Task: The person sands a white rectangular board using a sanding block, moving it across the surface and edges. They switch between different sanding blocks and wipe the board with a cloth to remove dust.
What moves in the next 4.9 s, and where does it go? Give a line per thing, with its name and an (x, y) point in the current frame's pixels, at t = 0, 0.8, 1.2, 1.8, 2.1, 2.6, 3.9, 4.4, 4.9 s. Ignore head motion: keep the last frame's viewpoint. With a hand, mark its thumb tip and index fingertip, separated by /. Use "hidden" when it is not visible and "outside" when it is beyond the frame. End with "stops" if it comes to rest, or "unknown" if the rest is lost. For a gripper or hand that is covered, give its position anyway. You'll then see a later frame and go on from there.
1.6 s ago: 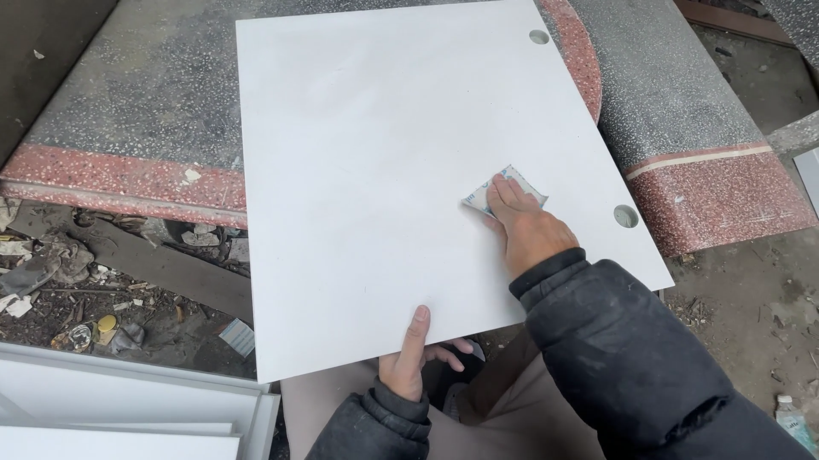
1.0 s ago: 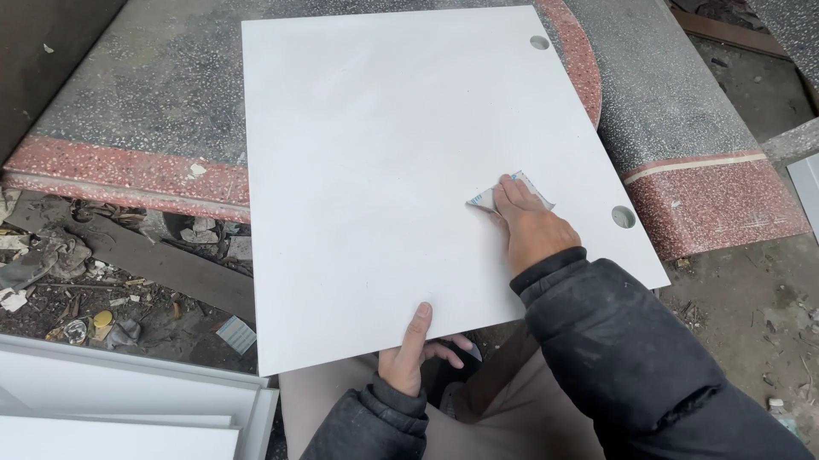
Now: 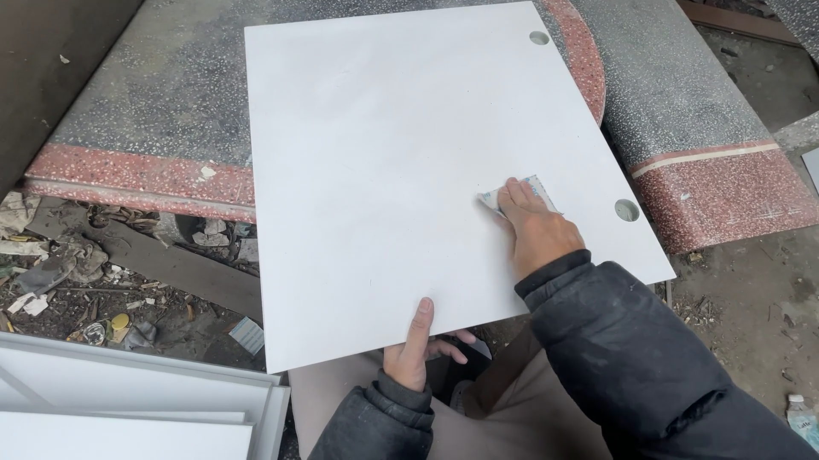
white board with two holes: (430, 169) (428, 175) (443, 171) (443, 171) (450, 164) (449, 163) (436, 165) stops
red sandpaper with printed backing: (517, 201) (525, 200) (488, 261) (400, 205) (402, 207) (379, 160) (437, 202) (458, 223) (427, 161)
left hand: (428, 305)/(445, 298) (415, 314)/(442, 307) (497, 418)/(497, 384) (386, 221)/(413, 196) (398, 239)/(423, 219) (385, 198)/(421, 180) (426, 201)/(453, 185) (450, 218)/(478, 202) (430, 181)/(451, 159)
right hand: (513, 238)/(487, 207) (515, 226)/(501, 203) (513, 256)/(485, 249) (593, 266)/(568, 258) (579, 256)/(567, 247) stops

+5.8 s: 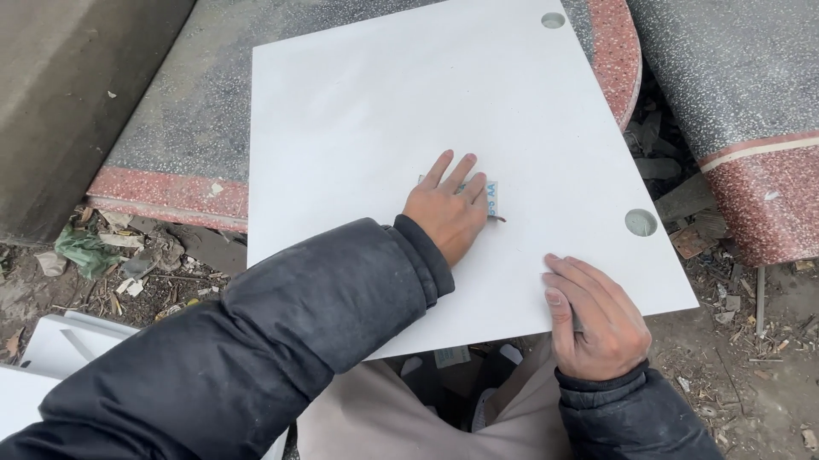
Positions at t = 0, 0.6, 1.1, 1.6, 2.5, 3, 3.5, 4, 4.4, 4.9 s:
red sandpaper with printed backing: (463, 199) (432, 186) (441, 186) (447, 190) (438, 181) (435, 173) (480, 211) (448, 186) (474, 228) (472, 179)
left hand: (470, 203)/(479, 193) (440, 201)/(447, 191) (439, 200)/(453, 190) (453, 202)/(455, 199) (441, 194)/(449, 187) (437, 192)/(440, 185) (451, 214)/(460, 208) (445, 209)/(453, 203) (440, 212)/(453, 204) (460, 203)/(464, 201)

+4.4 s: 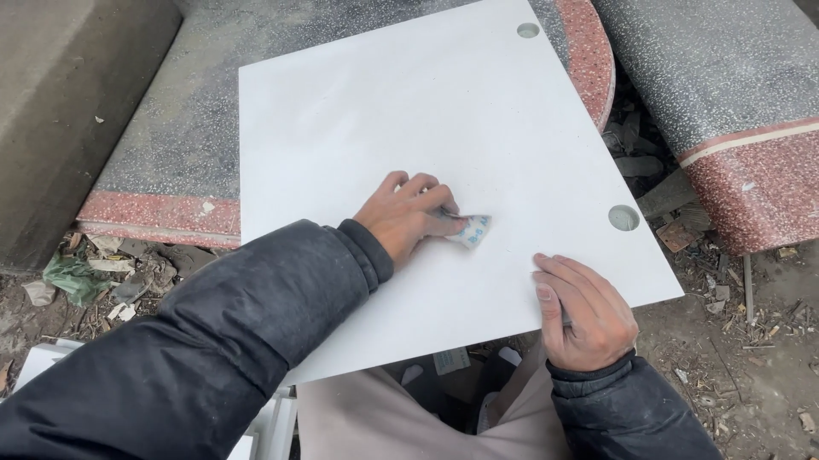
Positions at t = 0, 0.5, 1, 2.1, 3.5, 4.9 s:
red sandpaper with printed backing: (466, 229) (461, 182) (439, 166) (449, 169) (444, 179) (459, 203)
left hand: (432, 215)/(444, 207) (451, 206)/(454, 204) (410, 177)/(435, 175) (426, 162)/(440, 157) (418, 185)/(423, 191) (431, 217)/(439, 222)

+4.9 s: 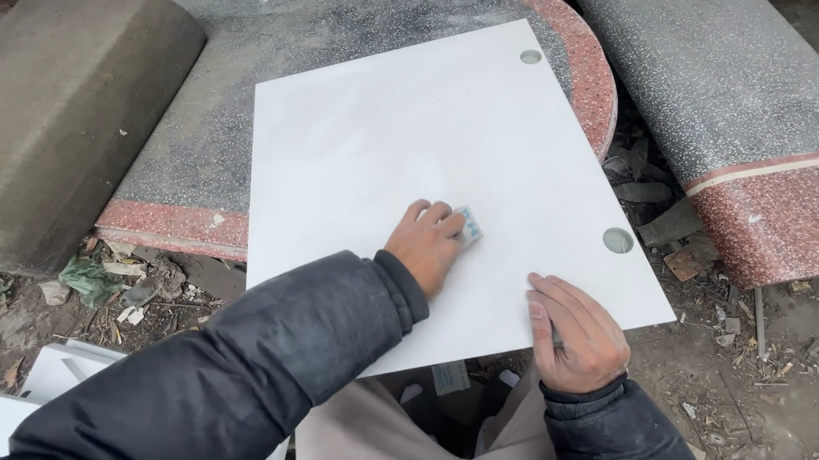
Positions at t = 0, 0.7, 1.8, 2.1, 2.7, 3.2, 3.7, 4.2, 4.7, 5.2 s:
red sandpaper with printed backing: (462, 229) (463, 239) (498, 242) (507, 246) (446, 146) (467, 242) (431, 129) (459, 147) (475, 235) (437, 141)
left hand: (433, 242)/(442, 247) (447, 262)/(448, 263) (460, 218)/(479, 223) (470, 232)/(493, 238) (423, 172)/(440, 179) (437, 222)/(460, 227) (421, 147)/(429, 153) (450, 175)/(452, 185) (448, 225)/(472, 226) (425, 160)/(431, 165)
right hand: (535, 299)/(525, 292) (532, 296)/(527, 293) (538, 304)/(529, 297) (537, 306)/(527, 299) (530, 300)/(521, 293) (535, 304)/(526, 296) (533, 310)/(526, 300) stops

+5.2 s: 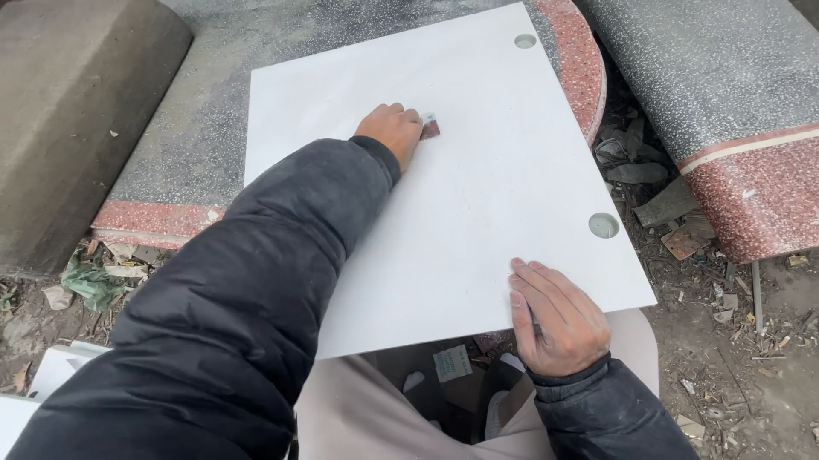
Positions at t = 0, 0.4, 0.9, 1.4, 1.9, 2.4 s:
white board with two holes: (415, 176) (405, 182) (405, 182) (405, 182) (381, 206) (370, 215)
red sandpaper with printed backing: (426, 126) (472, 249) (434, 340) (619, 305) (704, 301) (403, 205)
left hand: (414, 145)/(421, 151) (459, 253)/(455, 284) (395, 335)/(413, 353) (418, 364)/(446, 361) (290, 328)/(327, 349) (283, 335)/(290, 323)
right hand: (518, 289)/(510, 279) (533, 307)/(516, 289) (468, 341)/(466, 323) (643, 297)/(633, 286) (676, 297)/(696, 289) (421, 223)/(405, 210)

